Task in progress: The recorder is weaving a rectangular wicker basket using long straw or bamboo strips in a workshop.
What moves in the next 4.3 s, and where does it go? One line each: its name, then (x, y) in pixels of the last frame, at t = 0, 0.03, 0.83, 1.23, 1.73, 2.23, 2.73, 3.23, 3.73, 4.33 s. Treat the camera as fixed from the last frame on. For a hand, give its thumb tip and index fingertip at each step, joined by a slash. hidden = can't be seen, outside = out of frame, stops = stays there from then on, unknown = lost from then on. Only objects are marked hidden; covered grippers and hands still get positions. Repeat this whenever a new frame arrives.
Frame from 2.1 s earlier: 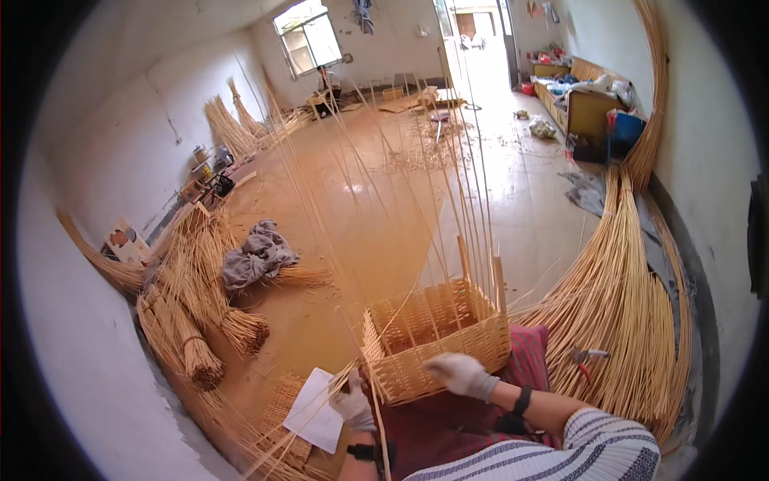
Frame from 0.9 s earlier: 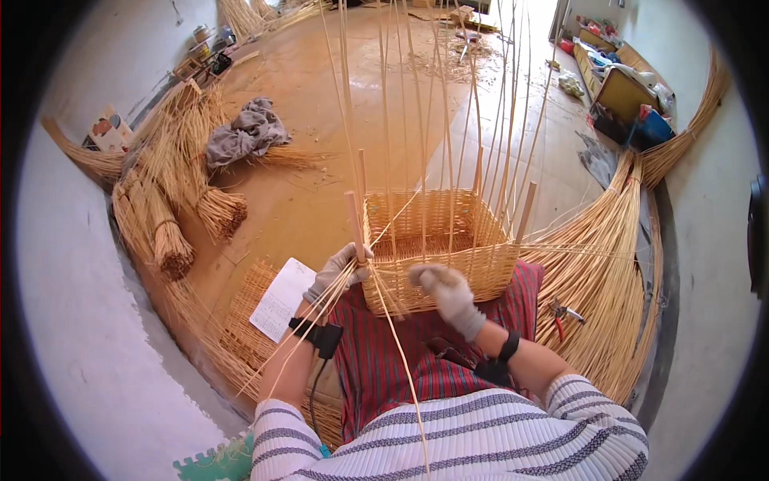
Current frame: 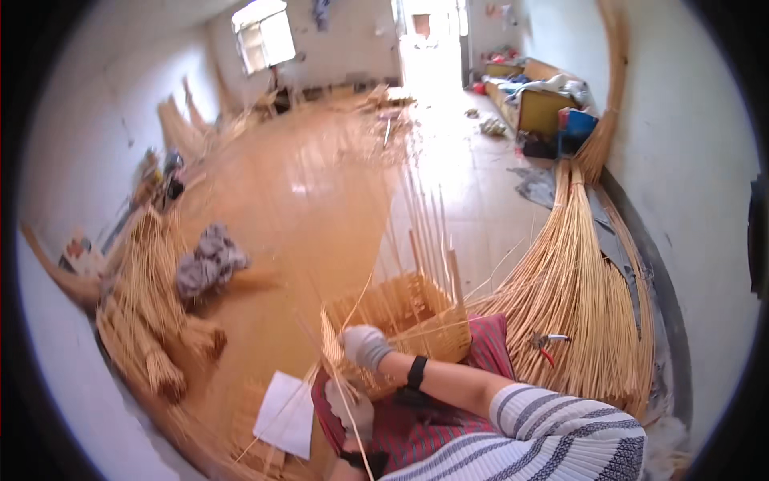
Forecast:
left hand: (353, 377)/(348, 373) (355, 381)/(350, 375) (369, 339)/(374, 350) (376, 335)/(376, 344) (374, 339)/(374, 351) (376, 339)/(375, 351) (384, 338)/(378, 347) (377, 336)/(373, 354) (422, 342)/(423, 310) (341, 379)/(331, 374)
right hand: (346, 345)/(350, 344) (338, 347)/(342, 346) (382, 284)/(377, 305) (375, 282)/(369, 288) (427, 373)/(421, 371) (436, 376)/(433, 375) (429, 354)/(425, 347) (373, 300)/(372, 252) (423, 279)/(415, 260) (437, 332)/(433, 311)

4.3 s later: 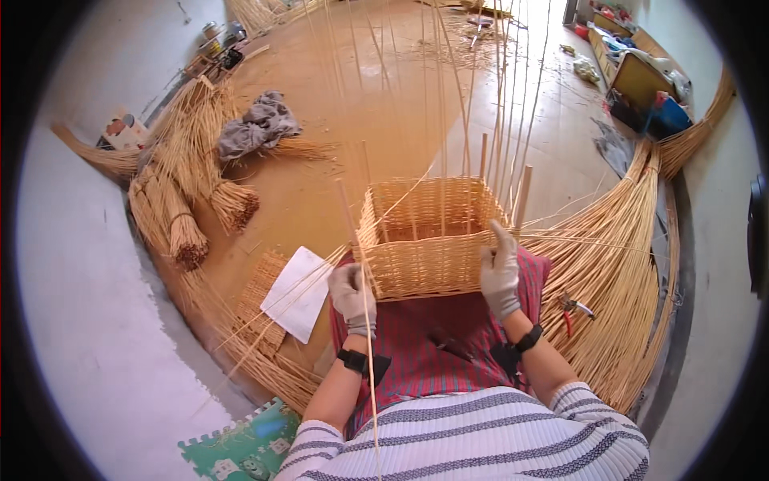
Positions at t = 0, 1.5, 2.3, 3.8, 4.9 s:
left hand: (364, 273)/(355, 264) (434, 258)/(449, 228) (350, 257)/(351, 259) (421, 263)/(421, 228) (377, 274)/(369, 255)
right hand: (482, 251)/(486, 226) (502, 202)/(510, 182) (421, 273)/(416, 258) (445, 187)/(451, 162) (380, 199)/(381, 190)

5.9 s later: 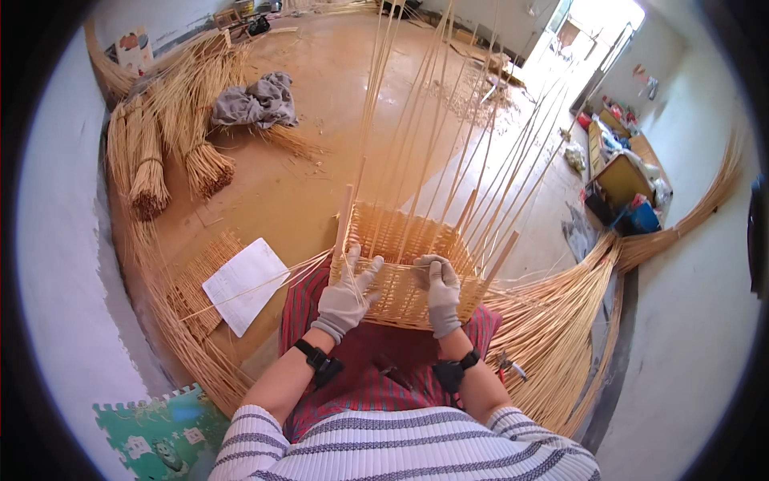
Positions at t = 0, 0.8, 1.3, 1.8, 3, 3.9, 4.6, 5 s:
left hand: (376, 292)/(378, 260) (419, 297)/(433, 266) (331, 260)/(323, 256) (310, 248)/(305, 242) (393, 285)/(412, 262) (375, 257)/(350, 252) (322, 249)/(324, 244) (343, 250)/(344, 240)
right hand: (433, 255)/(425, 250) (481, 271)/(487, 255) (356, 314)/(343, 301) (365, 305)/(357, 299) (454, 271)/(460, 251) (405, 230)/(406, 216) (321, 293)/(310, 276) (378, 304)/(372, 293)

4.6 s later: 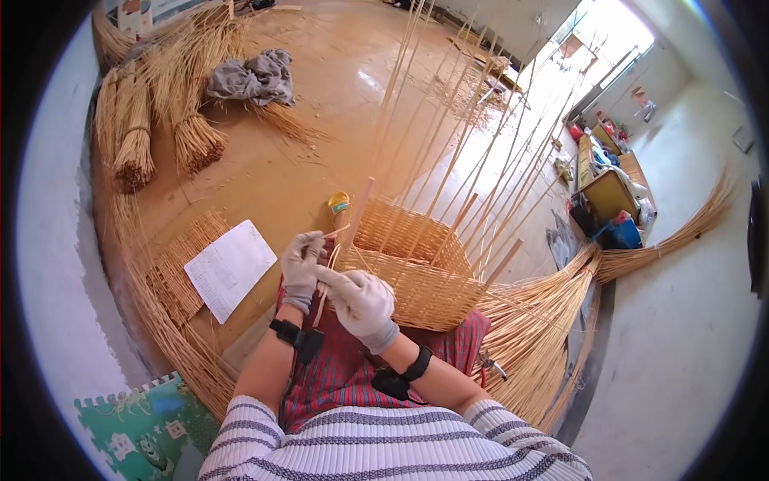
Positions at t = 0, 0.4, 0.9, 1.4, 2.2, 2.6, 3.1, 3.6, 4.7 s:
rectangular wicker basket: (406, 265) (406, 266) (413, 265) (416, 272) (417, 269) (409, 264) (422, 270) (507, 289) (508, 286)
left hand: (322, 241)/(324, 236) (345, 244)/(347, 233) (364, 246)/(355, 237) (356, 247)/(344, 242) (381, 287)/(384, 278) (472, 293)/(487, 267) (347, 218)/(344, 220) (444, 344)/(445, 342) (499, 324)/(501, 318)
right hand: (328, 290)/(317, 271) (382, 303)/(376, 292) (399, 203)/(410, 173) (385, 250)/(382, 242) (437, 318)/(434, 305) (454, 321)/(449, 315) (504, 238)/(504, 236) (591, 273)/(577, 275) (579, 275)/(572, 279)

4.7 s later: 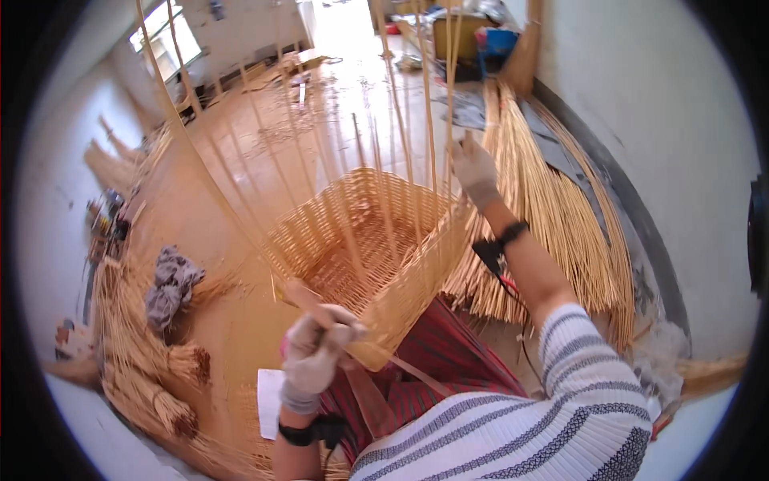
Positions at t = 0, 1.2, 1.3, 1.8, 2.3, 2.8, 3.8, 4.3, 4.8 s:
rectangular wicker basket: (367, 259) (334, 275) (327, 276) (331, 282) (318, 283) (337, 305) (324, 306) (322, 307) (330, 300)
left hand: (345, 323)/(345, 314) outside (230, 467)/(209, 437) (353, 319)/(338, 294) (302, 337)/(284, 318) (297, 342)/(274, 325) (322, 345)/(311, 320) (344, 327)/(331, 296) (376, 294)/(370, 261)
right hand: (450, 147)/(455, 153) (351, 252)/(363, 204) (347, 259)/(357, 211) (414, 310)/(410, 294) (370, 190)/(364, 198) (370, 242)/(371, 241) (299, 275)/(289, 245) (350, 254)/(346, 244) (395, 235)/(392, 223)

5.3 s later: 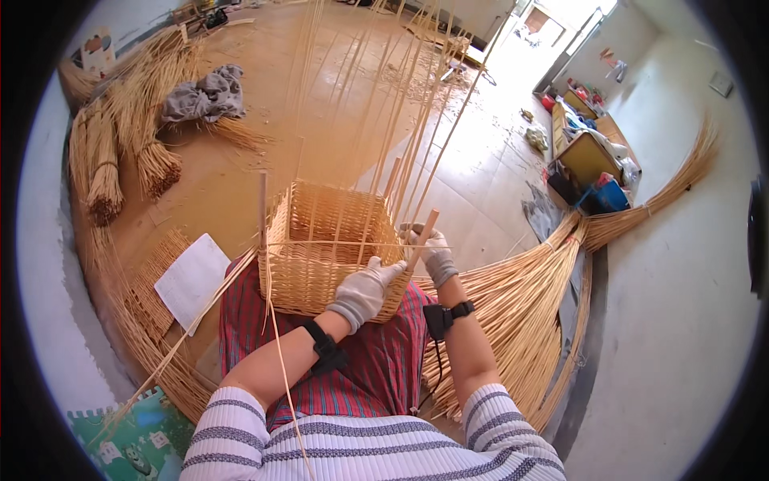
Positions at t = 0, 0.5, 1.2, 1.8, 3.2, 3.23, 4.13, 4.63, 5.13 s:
rectangular wicker basket: (333, 251) (341, 250) (345, 254) (357, 258) (352, 254) (351, 252) (330, 251) stops
left hand: (384, 286)/(400, 262) (377, 294)/(389, 272) (279, 285)/(275, 272) (278, 250)/(278, 227) (302, 258)/(296, 248) (296, 259)/(289, 250) (342, 284)/(359, 254) (394, 267)/(395, 235) (406, 259)/(401, 245)
right hand: (405, 233)/(403, 226) (427, 253)/(425, 242) (246, 316)/(245, 297) (271, 322)/(264, 309) (365, 283)/(361, 264) (363, 284)/(360, 265) (388, 222)/(402, 188) (429, 273)/(427, 269) (399, 239)/(396, 216)

